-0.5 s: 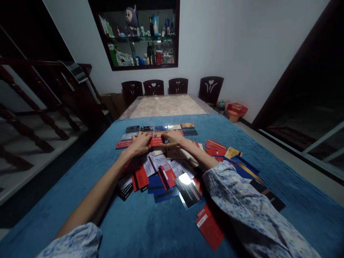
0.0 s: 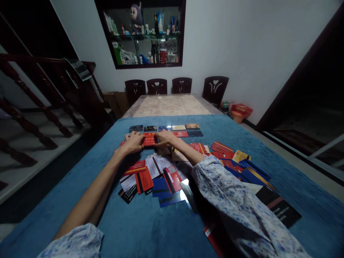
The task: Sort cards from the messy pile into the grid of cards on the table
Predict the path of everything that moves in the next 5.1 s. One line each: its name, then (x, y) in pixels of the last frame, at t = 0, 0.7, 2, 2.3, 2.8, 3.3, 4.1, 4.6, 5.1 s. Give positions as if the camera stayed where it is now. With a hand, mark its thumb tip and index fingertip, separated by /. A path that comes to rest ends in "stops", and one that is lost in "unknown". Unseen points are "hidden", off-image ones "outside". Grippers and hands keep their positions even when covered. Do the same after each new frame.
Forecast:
black card with gold lettering: hidden hidden hidden hidden (162, 150) (166, 149) (168, 148) (168, 145) (168, 145)
left hand: (141, 146)/(145, 141) (139, 147)/(143, 142) (137, 147)/(144, 140) (144, 143)/(147, 140) (156, 150)/(157, 152) (168, 153)/(163, 153) (167, 152)/(167, 148) (160, 145)/(163, 146) (160, 144)/(164, 142)
right hand: (156, 145)/(156, 141) (152, 146)/(154, 143) (154, 143)/(155, 142) (163, 142)/(159, 142) (171, 147)/(158, 147) (170, 149)/(163, 150) (172, 146)/(169, 146) (175, 142)/(173, 143) (177, 143)/(172, 138)

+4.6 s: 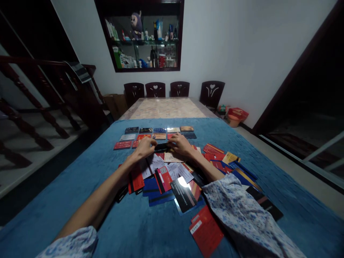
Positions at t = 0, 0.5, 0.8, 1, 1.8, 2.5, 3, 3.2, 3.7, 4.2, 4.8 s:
black card with gold lettering: (162, 147) (161, 146) (161, 146) (162, 145) (162, 144) (161, 145) (153, 135) (150, 131) (147, 128) stops
left hand: (154, 146)/(157, 147) (154, 145)/(158, 144) (152, 147)/(158, 143) (154, 149)/(158, 143) (155, 150)/(159, 141) (155, 150)/(159, 141) (147, 141)/(151, 133) (146, 137)/(148, 131) (140, 133)/(145, 128) (139, 134)/(144, 131) (139, 135)/(144, 133)
right hand: (169, 144)/(167, 145) (171, 145)/(166, 140) (172, 147)/(165, 140) (171, 149)/(165, 140) (169, 150)/(165, 138) (168, 149)/(165, 139) (159, 141)/(159, 133) (155, 137)/(156, 131) (152, 132)/(152, 128) (151, 134)/(152, 130) (151, 134)/(152, 131)

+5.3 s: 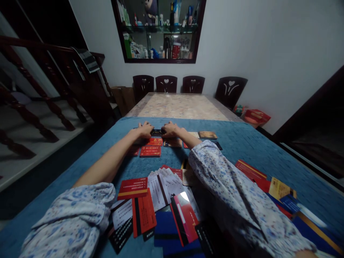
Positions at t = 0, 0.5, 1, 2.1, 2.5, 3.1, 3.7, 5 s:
red card with gold stripe: (133, 188) (133, 188) (133, 188) (129, 193) (130, 194) (129, 190) (130, 178) (134, 167)
left hand: (148, 137)/(155, 131) (149, 133)/(155, 129) (148, 143)/(151, 144) (126, 194)/(130, 185) (126, 200)/(131, 187) (123, 185)/(126, 185) (120, 177)/(127, 176) (127, 175)/(131, 156)
right hand: (162, 137)/(163, 133) (163, 134)/(162, 131) (161, 139)/(161, 141) (139, 198)/(142, 182) (141, 197)/(143, 184) (140, 181)/(143, 183) (144, 171)/(140, 171) (147, 171)/(141, 156)

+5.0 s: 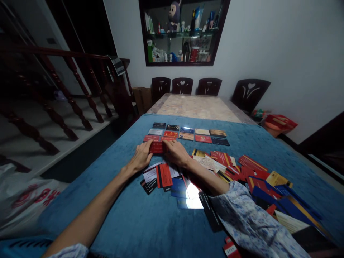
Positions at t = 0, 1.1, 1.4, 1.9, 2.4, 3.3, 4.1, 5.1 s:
red card with gold stripe: (157, 148) (167, 138) (167, 140) (167, 140) (167, 140) (169, 141) stops
left hand: (151, 154)/(154, 141) (162, 143)/(165, 138) (161, 144)/(164, 140) (161, 144)/(165, 140) (160, 144)/(165, 140) (162, 151)/(168, 150) (166, 156)/(171, 158) (174, 166)/(173, 164)
right hand: (166, 153)/(162, 142) (175, 142)/(173, 141) (175, 144)/(173, 142) (175, 144)/(173, 141) (176, 143)/(173, 141) (178, 147)/(173, 147) (180, 161)/(171, 161) (183, 161)/(177, 157)

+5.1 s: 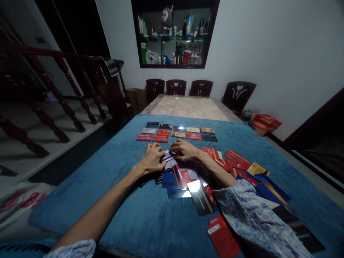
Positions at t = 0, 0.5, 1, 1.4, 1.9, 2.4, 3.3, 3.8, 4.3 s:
pale lavender card with black stripe: (168, 158) (166, 154) (166, 151) (165, 150) (164, 150) (164, 149) (162, 148) (157, 141) (151, 133)
left hand: (166, 162)/(165, 161) (161, 158)/(164, 159) (157, 151)/(162, 148) (156, 154)/(162, 147) (157, 155)/(161, 146) (158, 155)/(161, 144) (156, 153)/(160, 144) (150, 146)/(155, 138) (146, 137)/(150, 133)
right hand: (175, 158)/(168, 154) (171, 156)/(169, 155) (171, 148)/(165, 147) (172, 150)/(165, 144) (172, 153)/(164, 143) (171, 154)/(165, 142) (168, 155)/(166, 144) (163, 147)/(163, 140) (156, 139)/(158, 134)

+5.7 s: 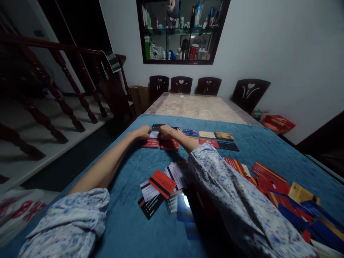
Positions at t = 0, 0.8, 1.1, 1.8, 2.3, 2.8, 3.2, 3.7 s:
orange-red card with black stripe: (162, 183) (162, 183) (162, 183) (162, 183) (162, 183) (160, 179) (158, 178) (157, 177)
left hand: (147, 137)/(149, 137) (147, 137)/(151, 137) (146, 137)/(149, 137) (148, 143)/(152, 143) (155, 166)/(160, 169) (152, 183)/(161, 179) (153, 183)/(159, 175) (152, 183)/(158, 176)
right hand: (161, 137)/(159, 136) (162, 138)/(160, 136) (162, 138)/(159, 137) (171, 146)/(169, 147) (169, 170)/(166, 168) (163, 194)/(164, 177) (165, 191)/(164, 176) (169, 185)/(165, 178)

